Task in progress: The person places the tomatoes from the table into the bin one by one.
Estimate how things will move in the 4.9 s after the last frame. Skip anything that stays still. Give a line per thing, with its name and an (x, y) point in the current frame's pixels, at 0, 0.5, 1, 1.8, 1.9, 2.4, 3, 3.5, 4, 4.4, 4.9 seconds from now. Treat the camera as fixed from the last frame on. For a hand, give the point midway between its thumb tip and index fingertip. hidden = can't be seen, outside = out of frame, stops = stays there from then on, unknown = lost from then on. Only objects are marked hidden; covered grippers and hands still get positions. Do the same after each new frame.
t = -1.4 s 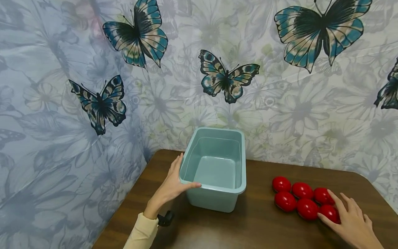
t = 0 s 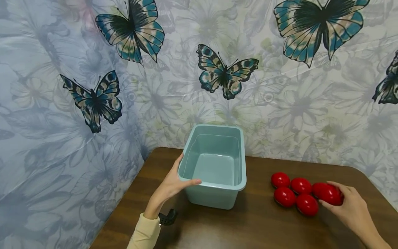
red tomato: (331, 194) (253, 136) (227, 133) (227, 137) (227, 137) (201, 166) stops
right hand: (326, 194) (253, 134) (225, 131) (225, 135) (224, 135) (225, 137) (266, 159) (309, 188) (303, 203) stops

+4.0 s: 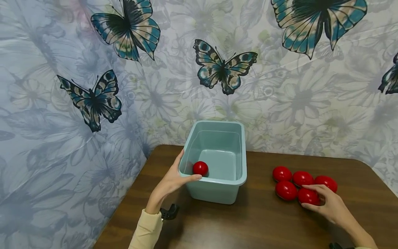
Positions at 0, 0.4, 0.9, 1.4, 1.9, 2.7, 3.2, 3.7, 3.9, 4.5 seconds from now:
red tomato: (308, 197) (308, 197) (309, 194) (302, 176) (303, 171) (247, 127) (230, 117) (227, 119) (227, 120) (226, 124)
right hand: (305, 199) (303, 199) (304, 196) (297, 180) (300, 170) (245, 124) (225, 114) (221, 118) (221, 120) (221, 123)

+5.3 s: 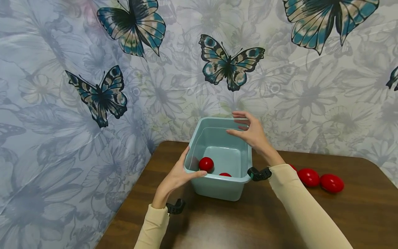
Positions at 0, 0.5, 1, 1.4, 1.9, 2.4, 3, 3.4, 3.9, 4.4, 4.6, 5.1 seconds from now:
red tomato: (294, 188) (294, 188) (294, 188) (294, 188) (293, 187) (294, 187) (295, 188) (292, 189) (301, 168) (285, 139) (271, 133) (238, 120)
right hand: (231, 122) (254, 127) (314, 151) (293, 170) (287, 186) (287, 189) (288, 189) (287, 189) (298, 166) (281, 136) (267, 130) (234, 118)

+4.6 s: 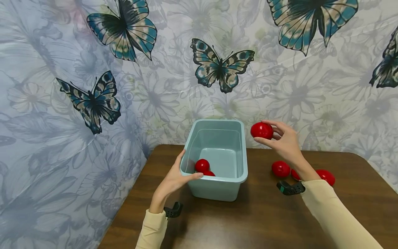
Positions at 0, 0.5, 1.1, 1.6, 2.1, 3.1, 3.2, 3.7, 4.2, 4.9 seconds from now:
red tomato: (262, 131) (230, 120) (225, 124) (227, 128) (228, 164) stops
right hand: (259, 129) (227, 118) (222, 123) (223, 127) (222, 123) (291, 145) (302, 150) (316, 168) (319, 175) (320, 175)

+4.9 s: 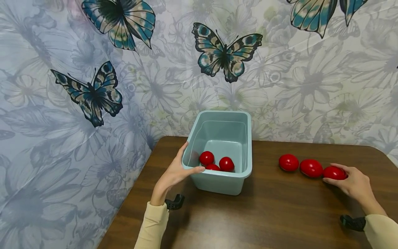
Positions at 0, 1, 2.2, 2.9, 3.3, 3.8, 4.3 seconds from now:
red tomato: (334, 174) (356, 161) (234, 117) (234, 120) (237, 159) stops
right hand: (332, 172) (354, 157) (231, 113) (230, 117) (233, 115) (255, 119) (312, 141)

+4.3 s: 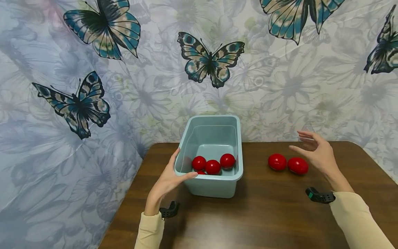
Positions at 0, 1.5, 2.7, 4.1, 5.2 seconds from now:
red tomato: (298, 166) (296, 165) (262, 127) (205, 145) (205, 145)
right hand: (296, 140) (294, 166) (261, 125) (220, 119) (274, 154)

